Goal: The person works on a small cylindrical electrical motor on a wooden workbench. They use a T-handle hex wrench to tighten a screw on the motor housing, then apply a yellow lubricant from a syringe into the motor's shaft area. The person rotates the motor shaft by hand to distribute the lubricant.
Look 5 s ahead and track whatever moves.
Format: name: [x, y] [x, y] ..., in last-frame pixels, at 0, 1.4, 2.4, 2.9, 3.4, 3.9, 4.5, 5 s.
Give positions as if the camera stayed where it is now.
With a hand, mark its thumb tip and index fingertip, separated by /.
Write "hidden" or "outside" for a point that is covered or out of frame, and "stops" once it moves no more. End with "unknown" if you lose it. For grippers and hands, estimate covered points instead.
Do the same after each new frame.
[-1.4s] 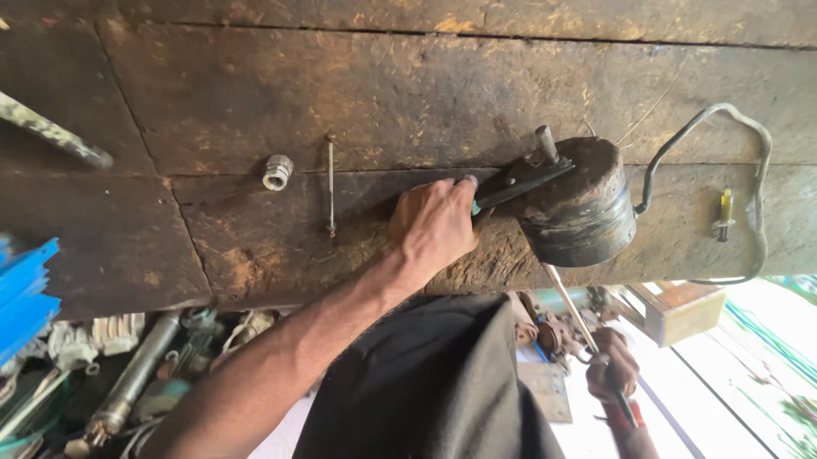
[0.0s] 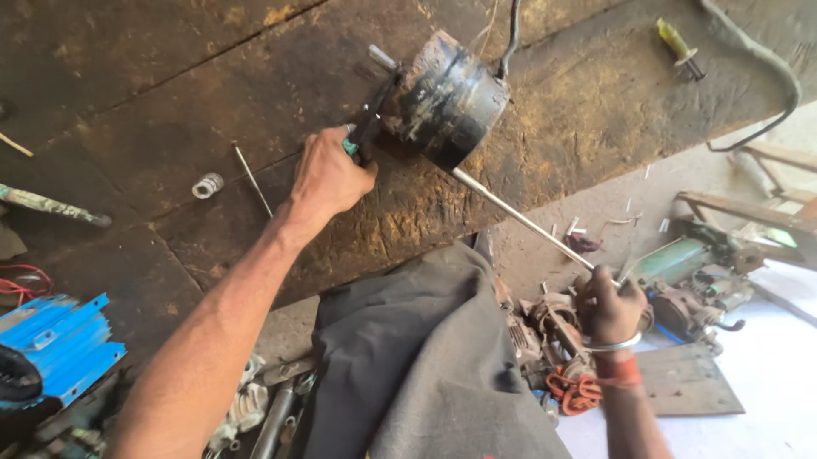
black cylindrical electric motor: [443, 102] [444, 107] [435, 107] [424, 97] [422, 98] [397, 91] [419, 77] [418, 78]
green-handled long-nose pliers: [361, 129] [349, 125] [348, 116] [343, 110] [347, 106] [325, 101] [334, 93] [335, 91]
steel T-handle wrench: [536, 229] [511, 224] [508, 242] [505, 224] [501, 222] [478, 220] [492, 201] [491, 211]
left hand: [374, 159]/[362, 149] [357, 157]/[348, 148] [355, 147]/[347, 135] [354, 135]/[343, 122] [357, 132]/[349, 118] [346, 122]/[335, 111] [340, 124]/[334, 120] [335, 129]/[330, 116]
right hand: [602, 265]/[591, 288] [582, 275]/[561, 256] [568, 283]/[559, 300] [552, 266]/[560, 225] [574, 278]/[551, 241] [542, 263]/[524, 266] [547, 266]/[539, 235] [548, 268]/[527, 241]

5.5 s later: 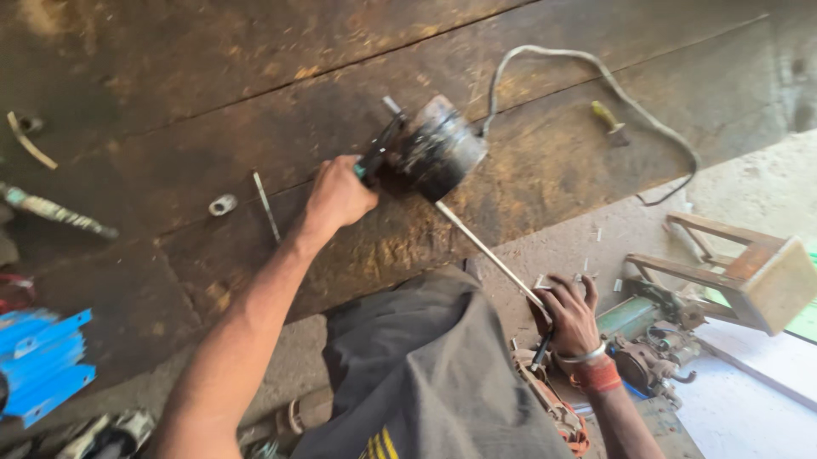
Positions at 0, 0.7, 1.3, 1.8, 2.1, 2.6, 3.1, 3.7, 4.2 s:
green-handled long-nose pliers: [373, 156] [367, 167] [369, 167] [367, 170] [365, 166] [359, 163] [353, 176] [346, 172] [330, 173]
steel T-handle wrench: [495, 261] [483, 265] [480, 256] [485, 257] [538, 250] [568, 261] [578, 224] [543, 127] [543, 127]
left hand: [371, 186]/[368, 174] [372, 189]/[363, 178] [372, 189]/[364, 184] [371, 177]/[361, 178] [367, 179]/[364, 169] [359, 176]/[357, 150] [355, 185]/[349, 167] [354, 181]/[338, 180] [344, 180]/[321, 190]
right hand: [536, 303]/[536, 282] [510, 307]/[506, 303] [512, 295]/[489, 281] [509, 294]/[498, 277] [551, 285]/[547, 263] [576, 287]/[573, 260] [584, 253]/[586, 238] [502, 164]/[510, 141] [488, 218]/[495, 195]

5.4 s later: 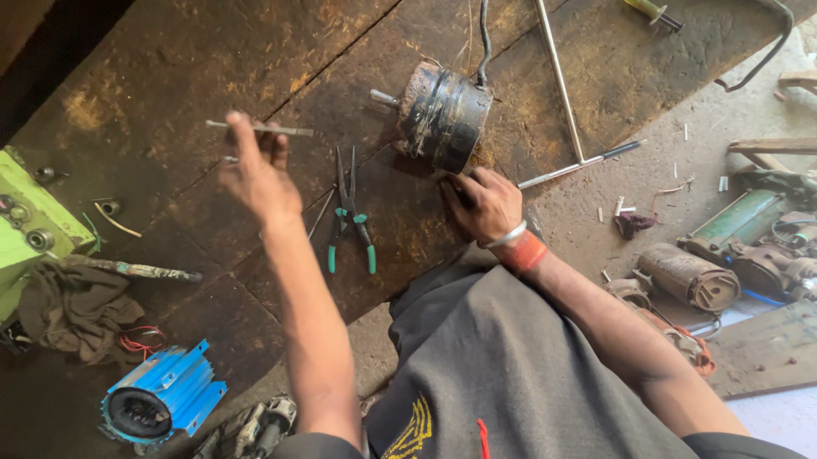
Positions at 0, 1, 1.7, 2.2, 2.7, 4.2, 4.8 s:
long thin steel bolt: [260, 128] [389, 220] [391, 221] [368, 220] [399, 220] [394, 207] [412, 216]
left hand: [235, 116]/[254, 122] [372, 216]/[371, 206] [368, 223]/[371, 210] [344, 212]/[357, 213] [379, 212]/[385, 209] [373, 201]/[381, 196] [400, 210]/[401, 198]
right hand: [447, 189]/[452, 178] [457, 212]/[451, 204] [435, 226]/[432, 211] [430, 190]/[427, 171] [451, 227]/[445, 219] [499, 183]/[498, 180] [468, 220]/[467, 211]

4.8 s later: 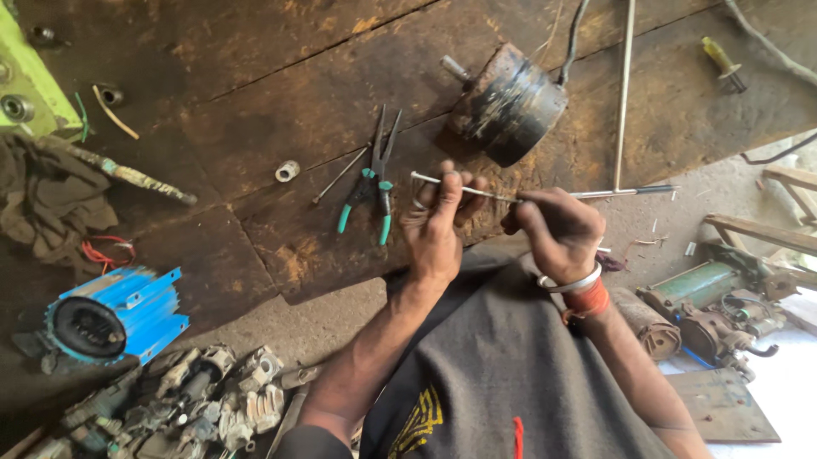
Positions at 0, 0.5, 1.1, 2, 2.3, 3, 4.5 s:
long thin steel bolt: [465, 189] [461, 190] [457, 192] [463, 186] [455, 179] [445, 207] [333, 153]
left hand: [453, 180]/[456, 168] [451, 182]/[455, 176] [447, 183]/[450, 169] [455, 172]/[460, 167] [426, 167]/[456, 165] [404, 157]/[413, 199] [277, 124]/[296, 145]
right hand: [520, 207]/[520, 198] [513, 213]/[518, 206] [514, 205]/[506, 225] [516, 221]/[514, 211] [504, 215]/[489, 217] [492, 242]/[499, 230] [554, 219]/[553, 212]

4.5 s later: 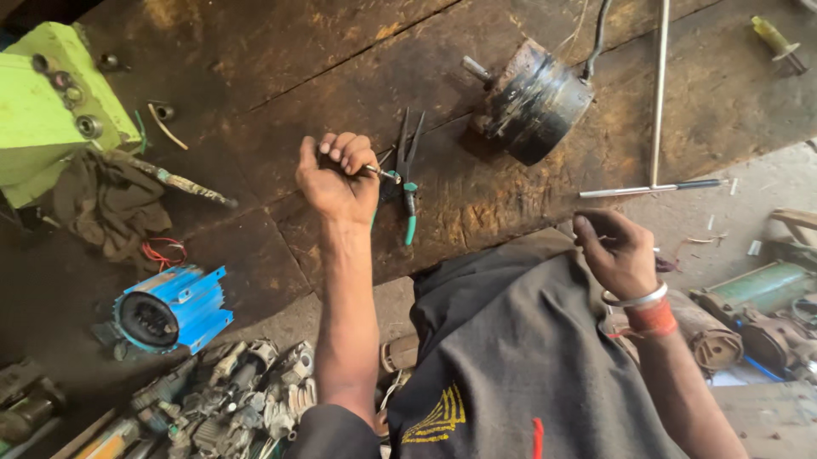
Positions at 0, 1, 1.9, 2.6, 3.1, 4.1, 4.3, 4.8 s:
long thin steel bolt: [356, 162] [460, 212] [463, 200] [478, 203] [485, 202] [497, 210] [494, 209] [489, 203]
left hand: [305, 137]/[322, 155] [434, 157]/[435, 195] [421, 149]/[428, 185] [443, 150]/[443, 187] [444, 147]/[449, 189] [456, 169]/[463, 213] [462, 162]/[464, 204] [444, 145]/[450, 191]
right hand: [576, 223]/[576, 216] [485, 249]/[496, 246] [511, 237]/[521, 219] [513, 246]/[529, 225] [530, 241]/[543, 223] [545, 241]/[542, 233] [546, 238]/[530, 243] [563, 228]/[547, 218]

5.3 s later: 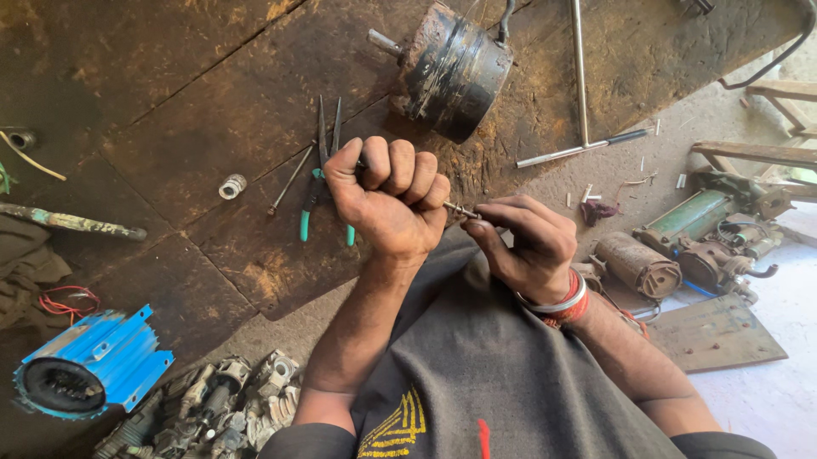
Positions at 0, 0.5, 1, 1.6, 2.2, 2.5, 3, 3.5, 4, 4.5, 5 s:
long thin steel bolt: [421, 193] [422, 190] [389, 186] [312, 156] stops
dirty brown cloth rag: [28, 268] [28, 268] [28, 268] [28, 268] [17, 294] [84, 292] [97, 266] [112, 264] [115, 270] [98, 266] [134, 259]
left hand: [358, 136]/[375, 186] [360, 139]/[377, 185] [324, 135]/[346, 177] [196, 158]/[202, 160] outside [176, 341]/[160, 340] [222, 308]/[237, 303] [171, 334]/[157, 317] [148, 351]/[154, 334] [249, 209]/[131, 230] [497, 132]/[398, 44]
right hand: [476, 220]/[483, 210] [481, 212]/[479, 202] [456, 181]/[444, 211] [421, 225]/[418, 226] [470, 205]/[461, 228] [329, 240]/[331, 258] [241, 279]/[244, 291] [257, 250]/[255, 263] [274, 240]/[276, 242] [592, 150]/[587, 140] outside

